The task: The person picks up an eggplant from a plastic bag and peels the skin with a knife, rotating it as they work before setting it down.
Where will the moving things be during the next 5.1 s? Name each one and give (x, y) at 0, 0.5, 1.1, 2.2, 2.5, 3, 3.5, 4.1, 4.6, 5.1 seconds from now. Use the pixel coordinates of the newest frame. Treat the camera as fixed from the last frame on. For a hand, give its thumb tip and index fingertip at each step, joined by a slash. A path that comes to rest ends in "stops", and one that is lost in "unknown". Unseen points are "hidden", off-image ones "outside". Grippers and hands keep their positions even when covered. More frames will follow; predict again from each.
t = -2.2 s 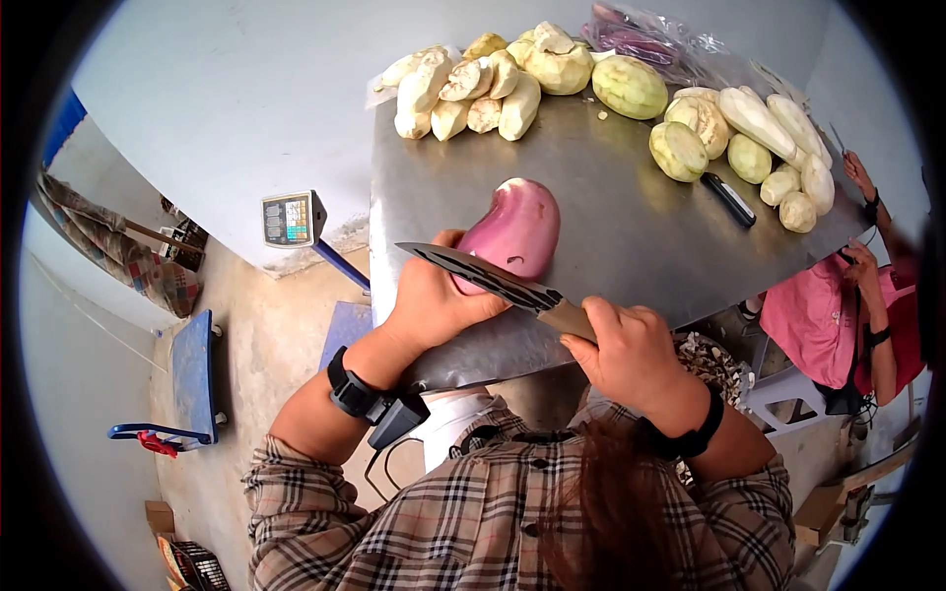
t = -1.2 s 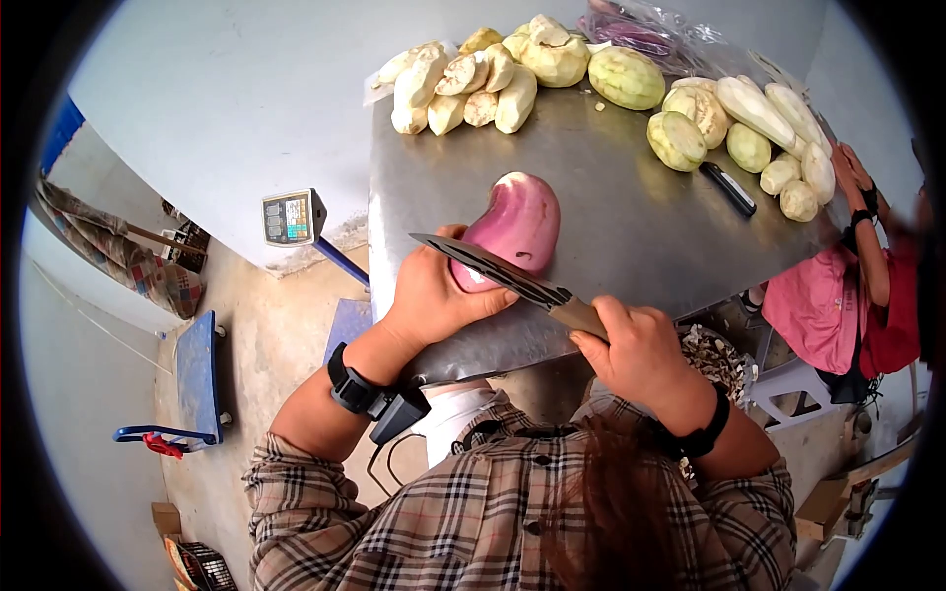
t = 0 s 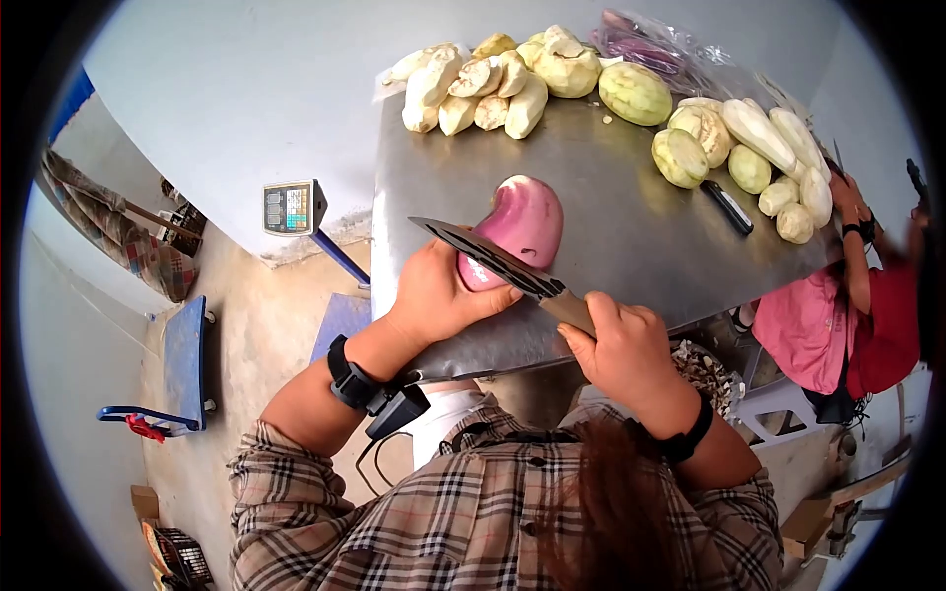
purple eggplant: (516, 230) (508, 232) (503, 234) (489, 272) (479, 272) (485, 270) (487, 266) (500, 238) stops
kitchen knife with tan handle: (514, 272) (536, 276) (529, 263) (568, 276) (590, 253) (547, 293) (573, 291) (546, 272) (524, 264) (517, 251)
left hand: (518, 298)/(489, 245) (513, 297)/(471, 243) (508, 299)/(472, 237) (475, 338)/(452, 257) (448, 331)/(446, 251) (467, 329)/(437, 245) (473, 323)/(435, 247) (498, 296)/(456, 219) (501, 299)/(461, 228) (501, 296)/(455, 229)
right hand: (561, 332)/(593, 322) (582, 335)/(611, 311) (576, 316)/(597, 289) (606, 333)/(630, 316) (623, 309)/(648, 305) (607, 350)/(606, 363) (630, 331)/(620, 362) (600, 340)/(612, 316) (571, 328)/(589, 299) (563, 313)/(590, 292)

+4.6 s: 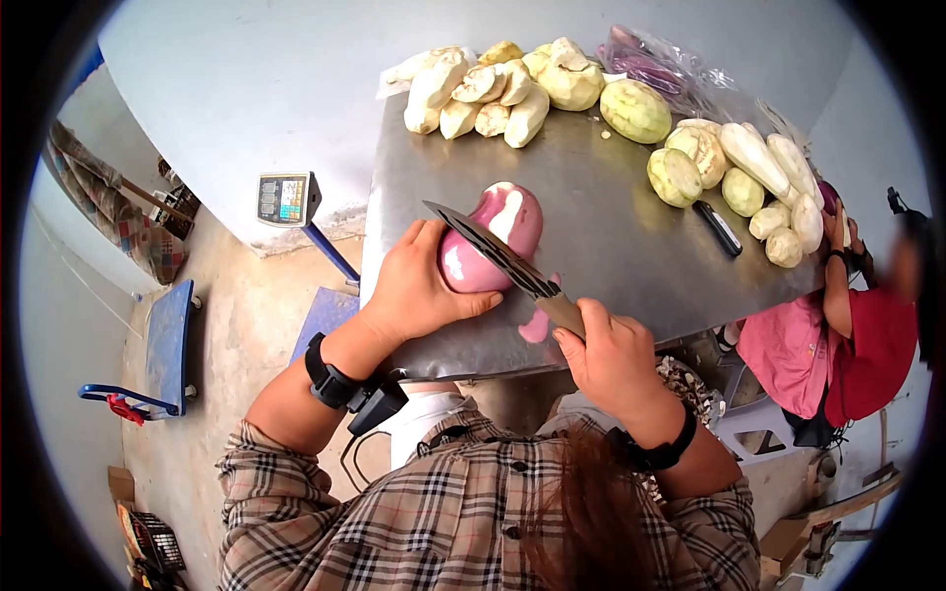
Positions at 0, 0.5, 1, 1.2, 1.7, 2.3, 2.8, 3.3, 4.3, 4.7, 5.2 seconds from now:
purple eggplant: (492, 239) (489, 239) (488, 241) (486, 241) (486, 257) (487, 262) (490, 262) (499, 258) (503, 260) (501, 250) (504, 251)
kitchen knife with tan handle: (516, 270) (510, 258) (530, 255) (520, 234) (545, 262) (544, 247) (555, 260) (557, 260) (614, 234) (575, 270) (567, 303)
left hand: (491, 303)/(457, 232) (492, 301)/(451, 232) (489, 301)/(451, 227) (488, 303)/(452, 228) (475, 323)/(454, 241) (464, 329)/(459, 246) (461, 328)/(461, 225) (492, 310)/(476, 225) (491, 315)/(477, 229) (499, 302)/(470, 219) (499, 304)/(473, 222)
right hand: (558, 336)/(577, 309) (551, 321)/(578, 302) (567, 319)/(595, 305) (558, 296)/(589, 294) (581, 328)/(612, 322) (576, 302)/(606, 305) (587, 325)/(615, 327) (588, 323)/(615, 326) (638, 283)/(654, 295) (622, 325)/(609, 345) (620, 358)/(608, 376)

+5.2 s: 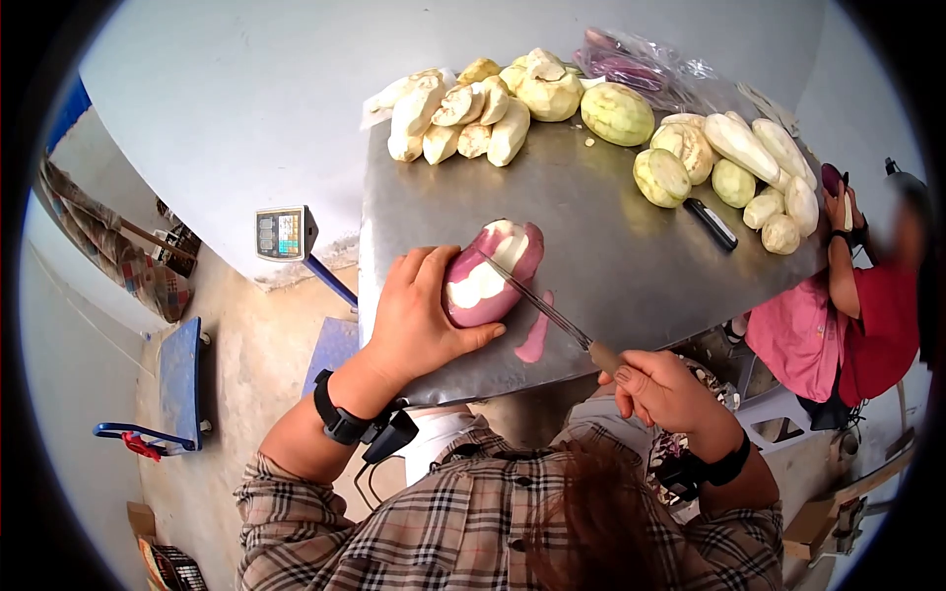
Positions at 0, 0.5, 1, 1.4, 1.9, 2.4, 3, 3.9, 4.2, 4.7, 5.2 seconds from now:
kitchen knife with tan handle: (559, 319) (637, 327) (534, 311) (479, 318) (535, 287) (472, 311) (516, 304) (535, 282) (530, 282) (519, 263) (541, 274)
left hand: (491, 327)/(457, 249) (497, 335)/(464, 252) (487, 353)/(448, 257) (482, 355)/(445, 272) (485, 352)/(446, 273) (488, 352)/(452, 278) (484, 353)/(451, 274) (474, 352)/(450, 267) (476, 350)/(453, 250) (484, 331)/(455, 254) (477, 337)/(452, 256)
right hand: (616, 369)/(606, 388) (668, 360)/(662, 368) (583, 372)/(597, 346) (532, 375)/(557, 349) (573, 351)/(598, 331) (527, 370)/(555, 350) (563, 369)/(587, 343) (577, 344)/(607, 333) (571, 347)/(603, 336) (559, 322)/(591, 312) (587, 331)/(613, 322)

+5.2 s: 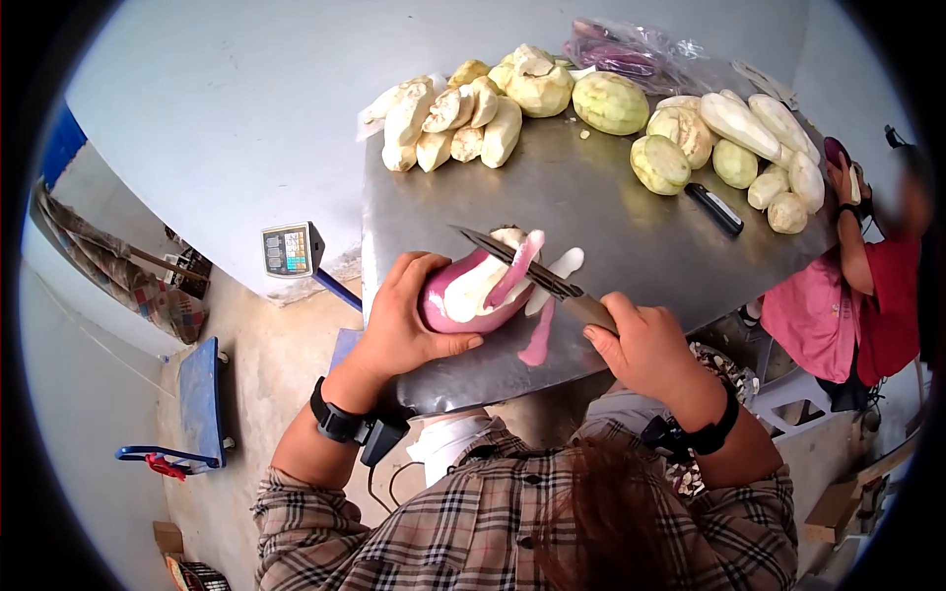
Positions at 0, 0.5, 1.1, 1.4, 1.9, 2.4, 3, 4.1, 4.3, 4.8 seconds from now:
kitchen knife with tan handle: (538, 275) (522, 260) (535, 248) (529, 237) (558, 240) (556, 235) (485, 308) (490, 308) (494, 305) (473, 309)
left hand: (477, 342)/(447, 264) (476, 345)/(448, 266) (479, 348)/(455, 268) (482, 349)/(458, 269) (482, 347)/(456, 267) (472, 354)/(454, 257) (485, 363)/(449, 277) (486, 359)/(451, 285) stops
right hand: (587, 330)/(614, 318) (570, 313)/(596, 301) (576, 291)/(598, 288) (572, 279)/(592, 285) (600, 270)/(592, 292) (605, 289)/(594, 290) (541, 365)/(555, 332) (545, 358)/(575, 341) (552, 357)/(581, 339) (530, 361)/(560, 336)

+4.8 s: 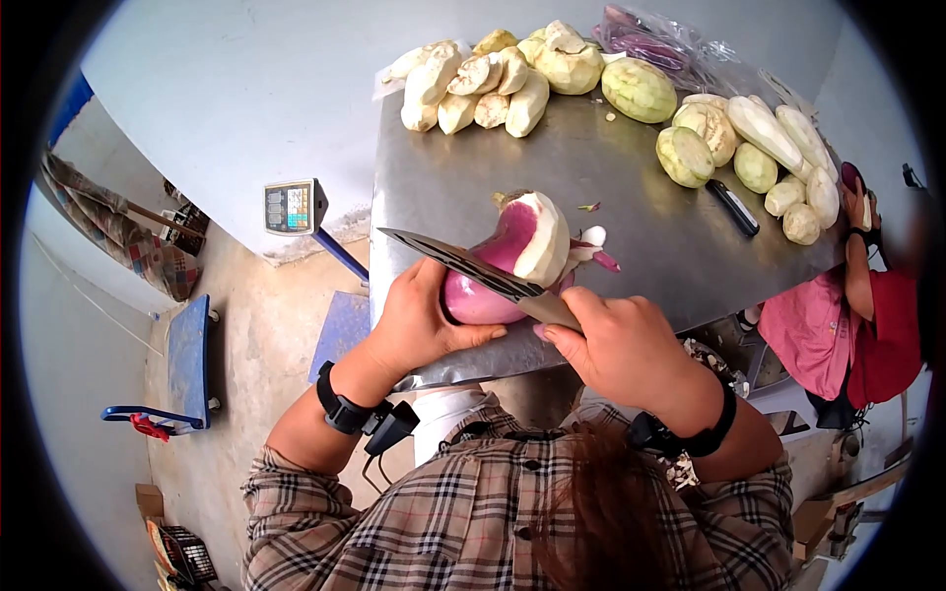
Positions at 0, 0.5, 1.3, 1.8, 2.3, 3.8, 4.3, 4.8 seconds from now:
kitchen knife with tan handle: (492, 278) (497, 276) (595, 235) (603, 237) (595, 238) (575, 242) (565, 253) (568, 258)
left hand: (500, 332)/(471, 251) (500, 333)/(475, 255) (492, 326)/(466, 236) (499, 325)/(465, 211) (496, 317)/(474, 227) (497, 316)/(474, 230) (495, 316)/(473, 231) (485, 327)/(463, 234)
right hand: (547, 338)/(581, 315) (550, 338)/(587, 320) (639, 290)/(624, 299) (630, 279)/(627, 290) (622, 277)/(617, 293) (610, 291)/(608, 301) (599, 306)/(596, 316) (607, 315)/(604, 324)

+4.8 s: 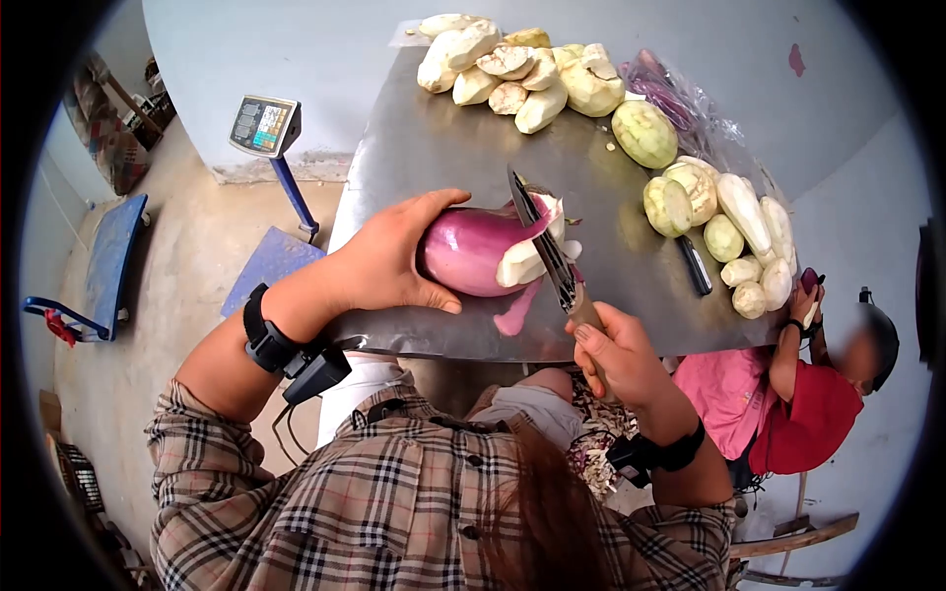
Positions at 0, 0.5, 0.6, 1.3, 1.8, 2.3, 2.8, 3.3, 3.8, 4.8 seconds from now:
kitchen knife with tan handle: (554, 263) (537, 242) (541, 248) (524, 249) (533, 279) (537, 278) (524, 268) (515, 263) (525, 292) (516, 277)
left hand: (456, 306)/(464, 205) (465, 309)/(462, 210) (465, 310)/(462, 211) (467, 303)/(457, 216) (467, 306)/(458, 209) (461, 318)/(457, 222) (464, 322)/(452, 226) (468, 318)/(454, 225) (471, 320)/(454, 227) (463, 321)/(456, 239)
right hand: (578, 326)/(568, 334) (560, 300)/(550, 308) (560, 307)/(551, 314) (548, 313)/(540, 319) (552, 351)/(547, 353) (563, 353)/(557, 355) (549, 342)/(546, 348) (536, 334)/(548, 334) (545, 372)/(560, 367) (538, 355)/(555, 346)

